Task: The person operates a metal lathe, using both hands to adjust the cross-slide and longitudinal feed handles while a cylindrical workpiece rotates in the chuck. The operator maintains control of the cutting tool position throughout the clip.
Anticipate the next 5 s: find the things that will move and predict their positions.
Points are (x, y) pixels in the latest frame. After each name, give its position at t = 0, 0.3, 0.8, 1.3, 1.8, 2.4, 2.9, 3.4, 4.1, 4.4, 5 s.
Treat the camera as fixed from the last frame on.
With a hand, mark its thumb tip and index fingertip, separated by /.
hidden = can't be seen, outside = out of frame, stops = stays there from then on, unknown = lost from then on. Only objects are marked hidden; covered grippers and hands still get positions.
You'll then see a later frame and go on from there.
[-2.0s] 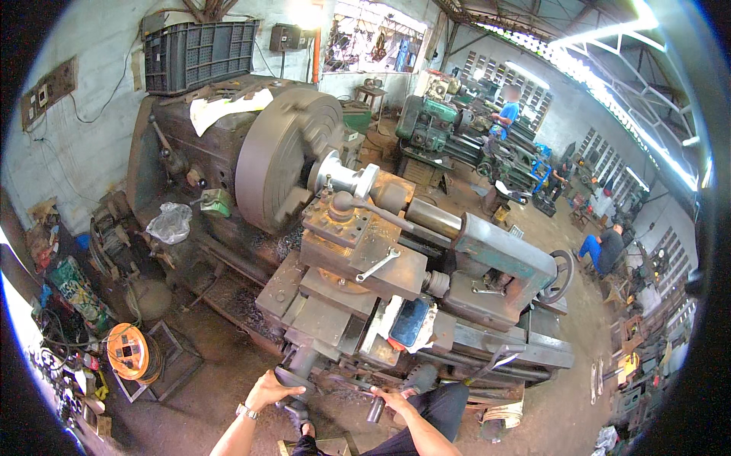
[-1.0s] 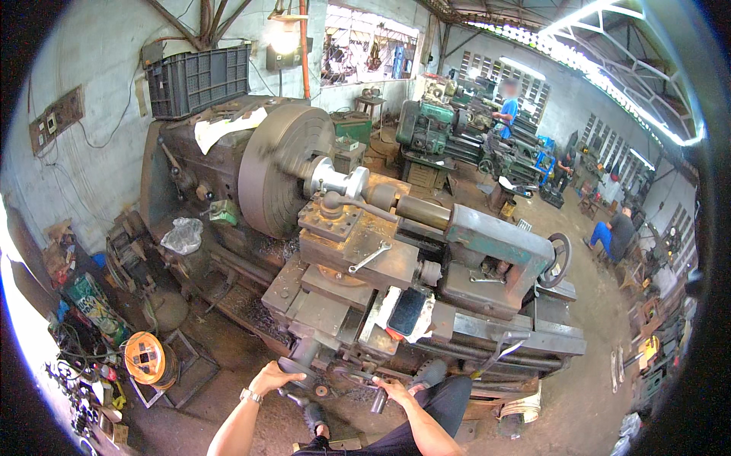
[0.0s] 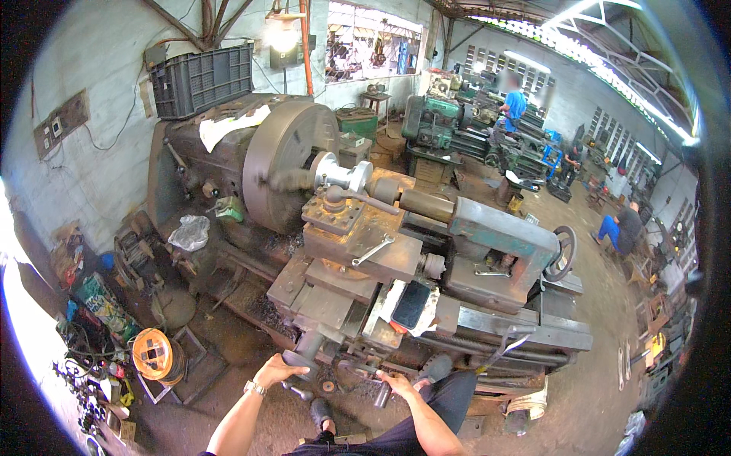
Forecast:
cross-slide dial with crank handle: (299, 363) (302, 362) (301, 362) (302, 364) (305, 366) (303, 369) (302, 369) (302, 371) (306, 384) (302, 375) (302, 371)
left hand: (305, 373)/(290, 369) (307, 371)/(292, 368) (311, 372)/(297, 373) (318, 376)/(291, 370) (323, 376)/(290, 364) (319, 381)/(287, 365) (316, 381)/(286, 360) (316, 382)/(284, 361) (306, 400)/(285, 382) (315, 388)/(287, 371) (316, 384)/(284, 369)
right hand: (378, 372)/(382, 380) (379, 371)/(386, 380) (380, 372)/(386, 380) (382, 373)/(386, 383) (385, 373)/(388, 384) (382, 380)/(391, 386) (380, 387)/(383, 392) (368, 379)/(382, 390) (364, 379)/(383, 390) stops

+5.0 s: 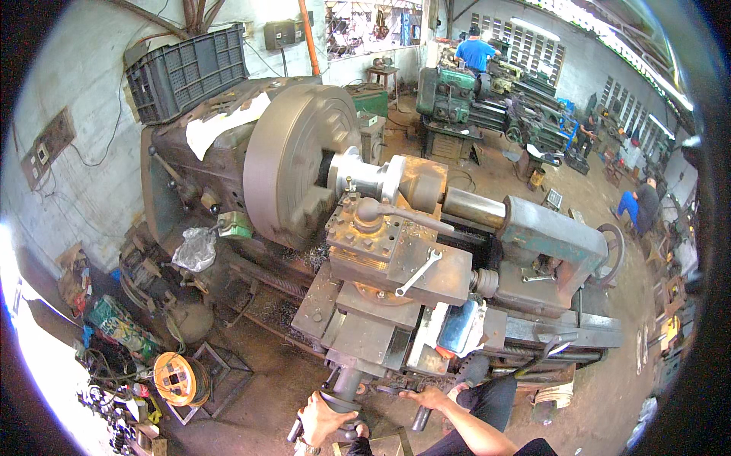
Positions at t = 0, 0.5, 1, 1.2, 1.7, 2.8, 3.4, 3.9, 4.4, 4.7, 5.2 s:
left hand: (356, 415)/(319, 400) (357, 415)/(318, 399) (353, 416)/(318, 398) (349, 414)/(330, 404) (349, 411)/(330, 406) (351, 412)/(322, 402) (359, 414)/(317, 396) (330, 397)/(318, 392) (333, 388)/(327, 384) (337, 395)/(333, 394) (331, 388)/(327, 386)

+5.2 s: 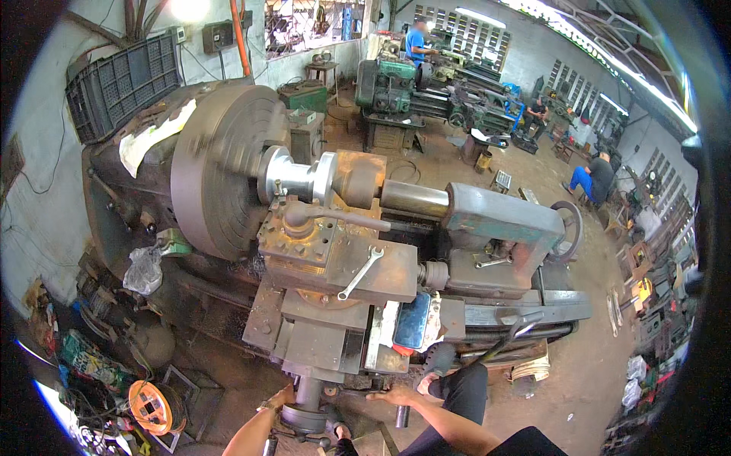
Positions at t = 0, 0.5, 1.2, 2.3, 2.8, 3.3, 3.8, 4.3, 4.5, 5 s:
left hand: (299, 397)/(295, 394) (287, 385)/(282, 380) (324, 413)/(286, 386) (322, 409)/(289, 392) (320, 410)/(287, 395) (319, 411)/(287, 395) (319, 410)/(285, 394) (317, 410)/(285, 395) stops

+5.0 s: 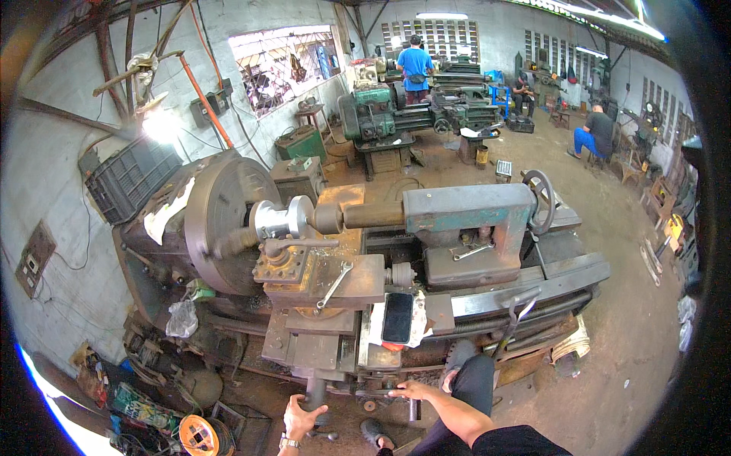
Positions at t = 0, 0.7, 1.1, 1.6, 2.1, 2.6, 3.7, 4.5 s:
cross-slide dial with crank handle: (312, 406) (312, 403) (313, 401) (316, 401) (317, 402) (317, 401) (319, 402) (317, 384)
longitudinal feed handwheel: (392, 392) (391, 389) (393, 389) (393, 390) (389, 391) (390, 389) (388, 386) (393, 377)
left hand: (327, 409)/(301, 399) (326, 406)/(300, 397) (326, 405)/(301, 397) (331, 404)/(304, 396) (332, 403)/(306, 395) (333, 404)/(307, 396) (335, 403)/(309, 395) (341, 392)/(314, 385)
right hand: (389, 393)/(398, 397) (387, 391)/(395, 392) (389, 389)/(395, 392) (394, 390)/(399, 388) (383, 388)/(395, 383) (380, 396)/(389, 378) (391, 393)/(408, 381) (388, 375)/(402, 378)

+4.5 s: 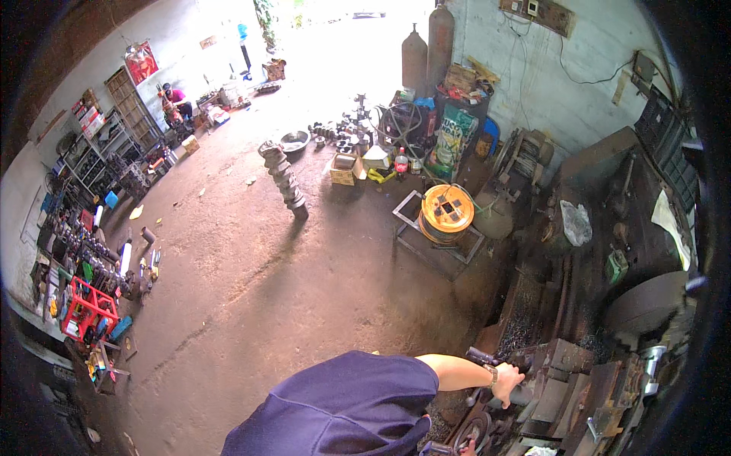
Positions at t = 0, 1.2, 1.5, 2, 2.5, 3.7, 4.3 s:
cross-slide dial with crank handle: (516, 385) (513, 387) (501, 384) stops
right hand: (477, 430)/(466, 440) (465, 441)/(457, 448) (461, 435)/(452, 444) stops

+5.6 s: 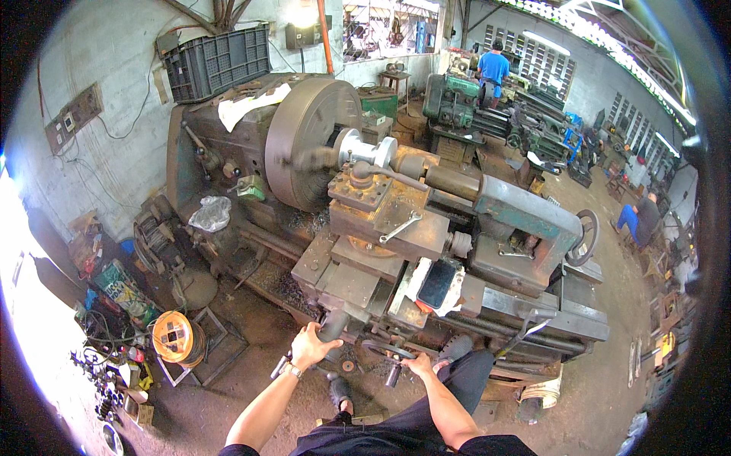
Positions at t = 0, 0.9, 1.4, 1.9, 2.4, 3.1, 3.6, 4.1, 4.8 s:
right hand: (401, 361)/(407, 362) (397, 367)/(409, 368) (394, 361)/(398, 358) (399, 360)/(403, 363) (402, 351)/(399, 358) (408, 348)/(404, 354) (398, 351)/(401, 350) (380, 346)/(397, 351) (382, 345)/(399, 358)

